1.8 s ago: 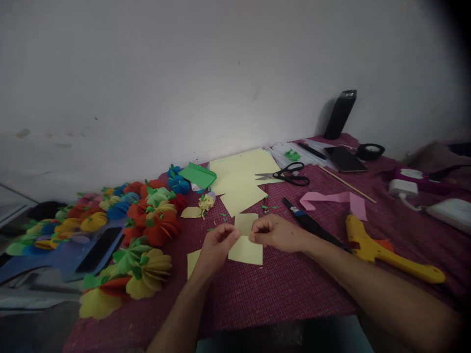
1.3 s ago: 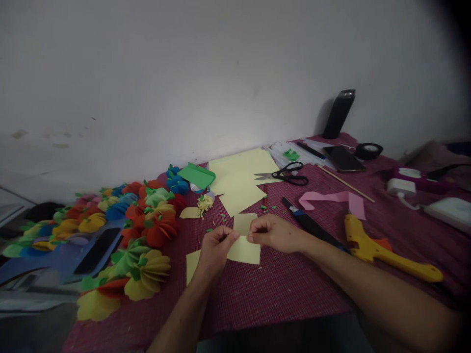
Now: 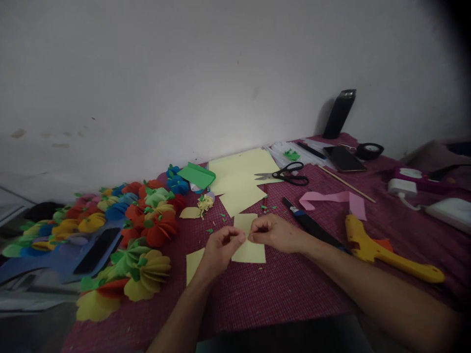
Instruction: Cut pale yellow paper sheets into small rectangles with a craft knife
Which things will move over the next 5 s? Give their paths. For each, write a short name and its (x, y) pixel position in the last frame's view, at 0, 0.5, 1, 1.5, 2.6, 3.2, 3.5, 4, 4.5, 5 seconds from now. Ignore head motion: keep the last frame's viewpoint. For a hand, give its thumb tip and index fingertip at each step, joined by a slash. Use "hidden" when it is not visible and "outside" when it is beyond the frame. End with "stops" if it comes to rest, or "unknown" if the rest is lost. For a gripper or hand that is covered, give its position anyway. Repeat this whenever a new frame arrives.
folded pale yellow paper piece: (248, 251) (239, 249) (251, 253) (249, 257) (247, 254) (240, 245) (191, 260) (196, 276) (204, 270) (204, 270)
left hand: (241, 235)/(242, 238) (239, 236)/(238, 243) (240, 236)/(240, 244) (245, 238)/(244, 245) (241, 237)/(240, 245) (233, 244)/(233, 243) (191, 253)/(189, 248) (188, 263)/(187, 248) (188, 266)/(184, 251) (228, 288)/(218, 252)
right hand: (252, 238)/(255, 243) (255, 232)/(256, 237) (254, 237)/(258, 242) (253, 237)/(255, 243) (254, 235)/(255, 239) (248, 229)/(250, 234) (248, 238)/(250, 243) (249, 242)/(251, 248) (249, 244)/(251, 251) (254, 234)/(251, 234)

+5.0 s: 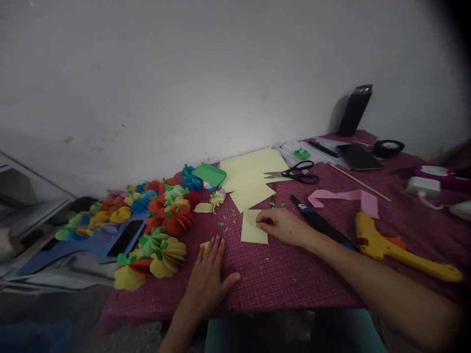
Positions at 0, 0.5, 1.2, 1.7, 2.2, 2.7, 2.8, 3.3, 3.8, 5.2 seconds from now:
pale yellow paper piece: (253, 227) (254, 225) (257, 210) (240, 219) (247, 219) (253, 222) (251, 217) stops
left hand: (236, 274)/(228, 241) (230, 255)/(228, 233) (228, 200)/(234, 209) (240, 211)/(249, 216) (247, 215)/(253, 212) (253, 221)/(258, 223) (250, 219)/(256, 219) (246, 217)/(251, 211) (244, 220)/(248, 220) (252, 222)/(244, 206)
right hand: (261, 226)/(259, 227) (262, 239)/(262, 242) (269, 218)/(268, 220) (257, 237)/(254, 239) (256, 217)/(258, 220) (267, 196)/(265, 202) (265, 199)/(263, 205) (260, 213)/(256, 214) (262, 210)/(259, 215) (259, 216)/(256, 201)

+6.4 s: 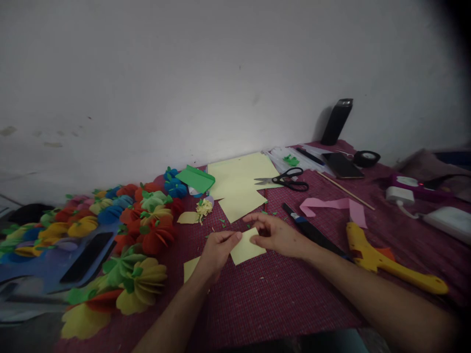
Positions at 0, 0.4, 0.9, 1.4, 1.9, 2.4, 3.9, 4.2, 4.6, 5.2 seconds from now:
pale yellow paper piece: (247, 246) (248, 248) (248, 250) (249, 253) (252, 244) (245, 232) (242, 253) (242, 256) (242, 263) (245, 254)
left hand: (243, 234)/(249, 241) (242, 233)/(248, 243) (245, 236)/(248, 244) (246, 238)/(250, 247) (241, 233)/(246, 238) (238, 229)/(242, 235) (248, 239)/(250, 247) stops
right hand: (252, 240)/(244, 222) (251, 234)/(249, 233) (250, 235)/(255, 241) (250, 236)/(251, 241) (254, 230)/(255, 234) (254, 227)/(258, 239) (251, 252)/(258, 257) (252, 254)/(258, 260) (253, 260)/(260, 266) (253, 251)/(259, 257)

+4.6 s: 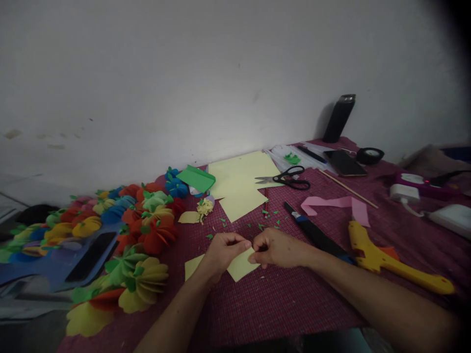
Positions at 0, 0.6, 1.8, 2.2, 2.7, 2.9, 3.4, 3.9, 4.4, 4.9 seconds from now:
pale yellow paper piece: (242, 263) (245, 253) (251, 236) (248, 225) (248, 223) (248, 224) (243, 232) (243, 234) (245, 236) (243, 241)
left hand: (251, 243)/(250, 250) (248, 242)/(251, 242) (242, 233)/(243, 243) (244, 234)/(245, 245) (237, 235)/(239, 231) (236, 234)/(240, 229) (234, 226)/(240, 231) (234, 226)/(239, 230) (236, 227)/(240, 230) (241, 229)/(246, 235)
right hand: (253, 259)/(260, 265) (253, 251)/(259, 257) (259, 220)/(258, 224) (257, 220)/(258, 226) (255, 226)/(256, 233) (254, 227)/(256, 235) (250, 233)/(254, 242) (251, 236)/(253, 242) (251, 235)/(253, 242) (249, 240)/(254, 248)

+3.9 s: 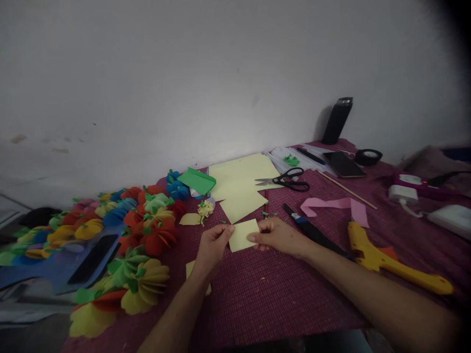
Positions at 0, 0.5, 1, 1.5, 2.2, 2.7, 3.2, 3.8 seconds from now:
pale yellow paper piece: (244, 235) (245, 237) (243, 243) (243, 248) (246, 236) (249, 233) (264, 254) (262, 254)
left hand: (235, 228)/(239, 231) (236, 228)/(240, 232) (241, 230)/(246, 236) (244, 234)/(246, 240) (243, 232)/(247, 235) (249, 239)/(250, 243) (258, 254)/(260, 264) (258, 255)/(260, 266)
right hand: (251, 237)/(254, 244) (251, 236)/(253, 243) (250, 241)/(254, 249) (249, 246)/(252, 252) (251, 237)/(253, 244) (252, 235)/(248, 236) (254, 247)/(256, 250) (250, 242)/(253, 246)

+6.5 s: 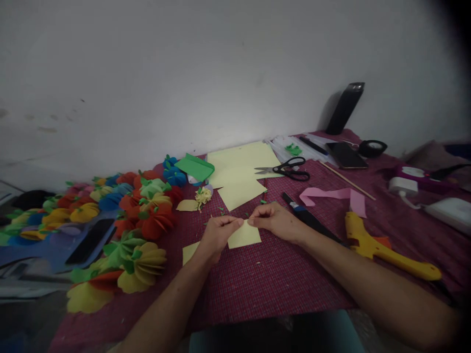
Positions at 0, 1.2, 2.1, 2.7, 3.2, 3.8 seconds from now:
pale yellow paper piece: (244, 234) (245, 231) (238, 219) (241, 223) (242, 223) (243, 209)
right hand: (250, 220)/(250, 225) (254, 216)/(255, 220) (250, 220)/(257, 229) (251, 221)/(257, 228) (250, 222)/(256, 230) (255, 211)/(257, 221)

